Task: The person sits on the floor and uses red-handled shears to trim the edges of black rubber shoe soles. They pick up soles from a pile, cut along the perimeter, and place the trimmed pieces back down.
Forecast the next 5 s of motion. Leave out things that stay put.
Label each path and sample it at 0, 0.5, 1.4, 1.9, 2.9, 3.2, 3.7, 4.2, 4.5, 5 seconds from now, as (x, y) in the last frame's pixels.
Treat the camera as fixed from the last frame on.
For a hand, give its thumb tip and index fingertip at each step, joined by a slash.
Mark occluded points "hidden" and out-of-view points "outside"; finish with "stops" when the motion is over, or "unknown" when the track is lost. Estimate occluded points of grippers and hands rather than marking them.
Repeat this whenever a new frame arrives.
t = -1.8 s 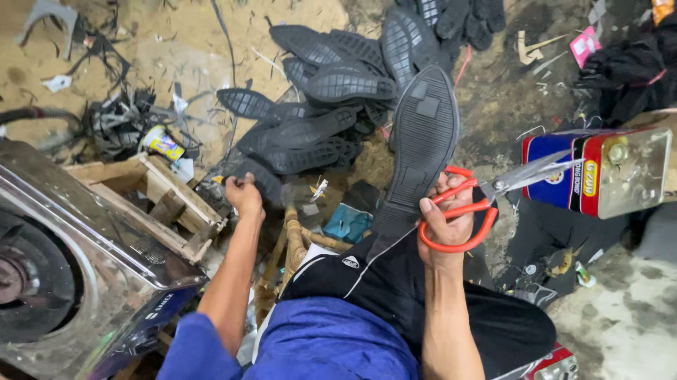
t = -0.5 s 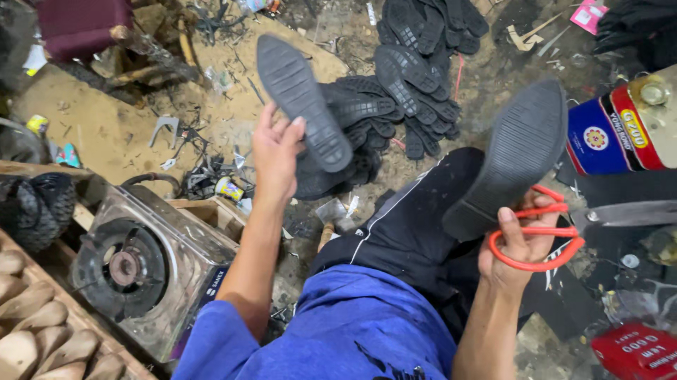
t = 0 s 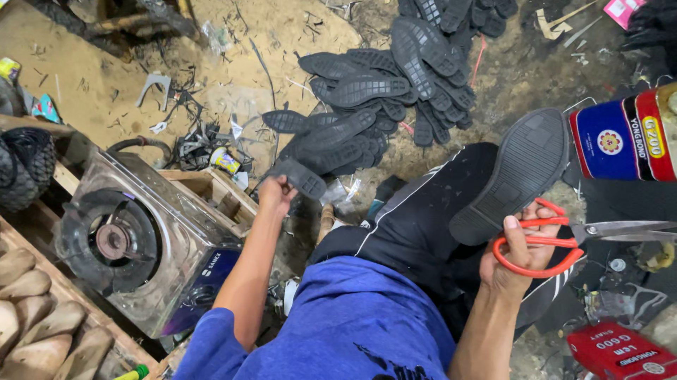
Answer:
red-handled shears: (571, 234) (523, 207) (471, 187) (475, 176) (489, 179) (489, 178) (465, 164) (468, 160) (489, 166) (545, 201)
black ribbed rubber sole: (513, 177) (466, 164) (411, 165) (412, 151) (419, 147) (417, 146) (395, 163) (397, 162) (411, 145) (481, 163)
black grid-patterned rubber sole: (296, 177) (305, 187) (293, 155) (291, 105) (300, 120) (304, 118) (321, 151) (322, 154) (308, 141) (325, 170)
black grid-patterned rubber sole: hidden hidden (292, 119) (278, 49) (267, 57) (233, 17) (272, 98) (290, 126) (330, 98) (337, 138)
left hand: (288, 167)/(287, 163) (290, 171)/(295, 168) (304, 150)/(291, 140) (309, 140)/(290, 109) (311, 137)/(297, 100) (317, 140)/(299, 100) (318, 136)/(324, 123) (321, 135)/(332, 130) (308, 123)/(319, 115) (315, 161)/(320, 156)
right hand: (508, 222)/(543, 203) (465, 205)/(496, 188) (418, 200)/(441, 180) (419, 189)/(444, 169) (426, 191)/(454, 170) (425, 193)/(452, 171) (408, 192)/(427, 165) (410, 186)/(431, 161) (426, 184)/(451, 163) (484, 201)/(514, 186)

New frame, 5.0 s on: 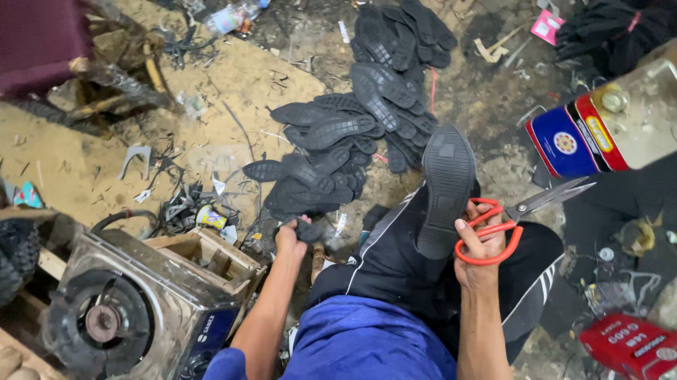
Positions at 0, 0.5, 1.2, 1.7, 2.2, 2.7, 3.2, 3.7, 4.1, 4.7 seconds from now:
red-handled shears: (510, 216) (493, 224) (518, 234) (509, 217) (527, 246) (492, 248) (465, 297) (454, 297) (449, 290) (448, 276)
black ribbed rubber sole: (445, 190) (436, 200) (457, 205) (439, 182) (325, 161) (430, 158) (425, 145) (432, 154) (420, 157) (414, 158)
black grid-patterned rubber sole: (307, 216) (325, 198) (312, 171) (312, 171) hidden hidden hidden hidden hidden hidden
left hand: (296, 210)/(300, 204) (325, 197)/(331, 189) (430, 185)/(430, 167) (421, 212)/(418, 180) (314, 167)/(322, 145) (433, 194)/(428, 150) (428, 191)/(426, 136) (437, 215)/(438, 149) (426, 204)/(422, 153) (425, 201)/(423, 148)
right hand: (456, 224)/(480, 207) (445, 230)/(466, 213) (464, 235)/(490, 220) (451, 225)/(476, 208) (482, 246)/(495, 232) (430, 261)/(455, 244) (449, 310)/(441, 293) (436, 306)/(445, 290) (435, 295)/(435, 294) (435, 280)/(441, 285)

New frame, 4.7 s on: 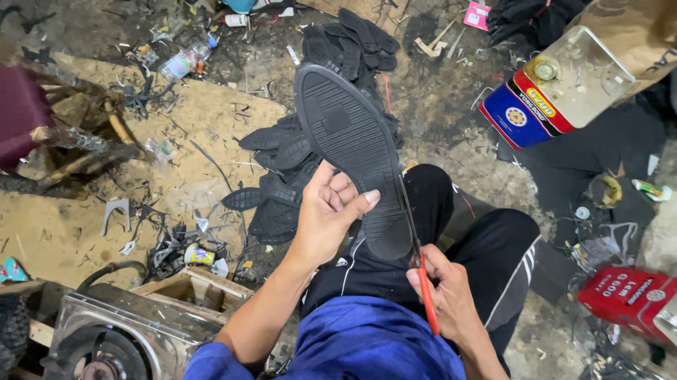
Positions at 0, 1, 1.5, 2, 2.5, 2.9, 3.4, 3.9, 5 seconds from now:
red-handled shears: (420, 262) (405, 244) (407, 242) (405, 239) (409, 240) (401, 240) (403, 232) (403, 229) (402, 222)
black ribbed rubber sole: (357, 158) (352, 184) (351, 180) (344, 185) (348, 193) (343, 190) (355, 202) stops
left hand: (375, 195)/(363, 148) (358, 190)/(353, 167) (355, 194)/(351, 165) (351, 196)/(351, 168) (347, 203)/(353, 180) (332, 184)/(326, 159) (350, 203)/(347, 174) stops
right hand: (407, 268)/(416, 272) (394, 245)/(402, 235) (398, 253)/(414, 235) (390, 253)/(410, 229) (395, 256)/(418, 236) (385, 258)/(409, 238) (386, 249)/(412, 226) (384, 250)/(413, 223) (385, 244)/(413, 213)

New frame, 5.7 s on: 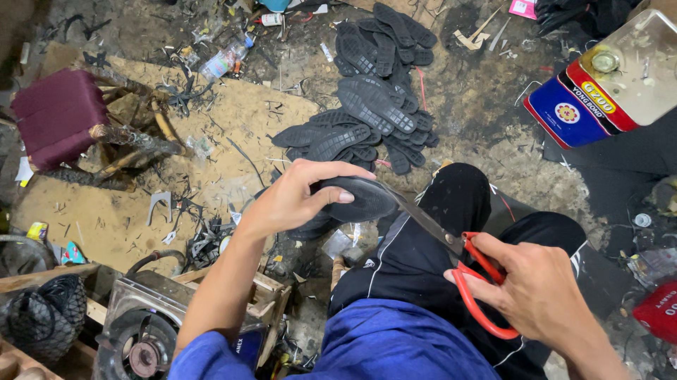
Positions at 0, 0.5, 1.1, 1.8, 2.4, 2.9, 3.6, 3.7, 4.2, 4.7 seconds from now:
red-handled shears: (457, 253) (466, 241) (449, 242) (425, 229) (427, 244) (432, 243) (438, 249) (445, 241) (449, 237) (451, 243)
black ribbed rubber sole: (354, 201) (359, 200) (316, 129) (341, 148) (343, 142) (349, 149) (356, 156) (355, 148) (363, 169) (323, 147)
left hand: (351, 198)/(367, 175) (357, 202)/(366, 188) (353, 167)/(341, 134) (365, 177)/(342, 143) (358, 176)/(334, 137) (369, 181)/(345, 141) (371, 193)/(353, 145) (363, 188)/(352, 144) (358, 181)/(367, 157) (347, 172)/(341, 145)
right hand: (450, 285)/(470, 240) (451, 259)/(470, 241) (435, 253)/(446, 234) (405, 249)/(439, 214) (411, 269)/(433, 245) (414, 265)/(432, 244) (425, 265)/(445, 250) (432, 257)/(449, 251) (437, 248)/(444, 254) (438, 256)/(444, 257)

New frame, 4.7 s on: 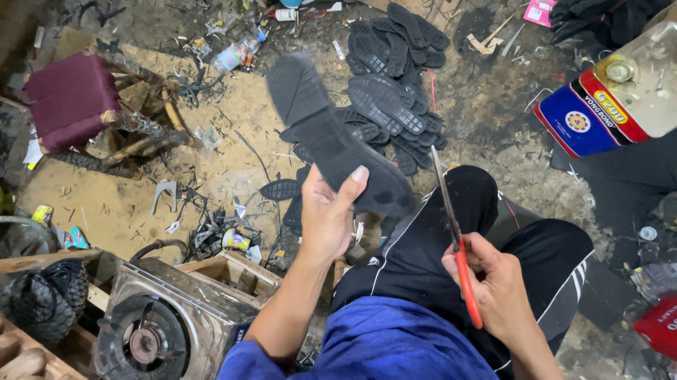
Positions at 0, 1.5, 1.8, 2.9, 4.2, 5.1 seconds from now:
red-handled shears: (458, 245) (442, 265) (444, 268) (451, 269) (443, 241) (477, 242)
black ribbed rubber sole: (336, 142) (367, 172) (376, 184) (397, 208) (387, 222) (367, 199)
left hand: (360, 168)/(354, 142) (380, 200)/(376, 161) (370, 189)/(370, 156) (384, 201)/(383, 176) (384, 209)/(388, 182) (362, 201)/(373, 177)
right hand: (445, 257)/(450, 259) (432, 283)/(448, 260) (431, 286)/(448, 276) (437, 270)/(451, 270) (426, 263)/(455, 232) (454, 259)/(480, 237)

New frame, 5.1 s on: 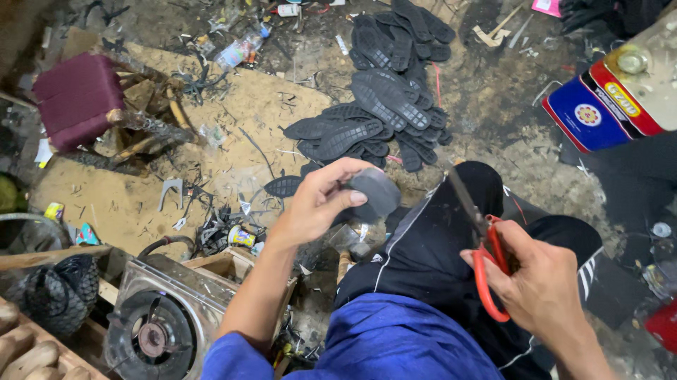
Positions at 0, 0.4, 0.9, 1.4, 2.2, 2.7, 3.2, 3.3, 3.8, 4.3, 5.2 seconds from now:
red-handled shears: (483, 237) (459, 237) (451, 235) (429, 224) (435, 245) (447, 250) (437, 243) (437, 241) (474, 233) (468, 224) (463, 244)
black ribbed rubber sole: (370, 194) (382, 207) (330, 129) (351, 147) (341, 123) (344, 134) (349, 149) (354, 151) (319, 192) (289, 256) (292, 247)
left hand: (365, 196)/(376, 172) (374, 187)/(371, 162) (360, 179)/(350, 142) (368, 179)/(361, 155) (371, 188)/(349, 139) (355, 175)/(340, 137) (369, 187)/(349, 137) (374, 188)/(357, 141) (307, 188)/(323, 186) (288, 251)/(282, 245) (331, 181)/(306, 189)
right hand: (459, 254)/(487, 233) (442, 258)/(473, 230) (437, 255)/(458, 236) (409, 254)/(446, 218) (418, 273)/(448, 237) (436, 262)/(452, 254) (424, 261)/(448, 238) (426, 258)/(449, 233) (461, 248)/(464, 237) (457, 231)/(453, 235) (443, 258)/(449, 257)

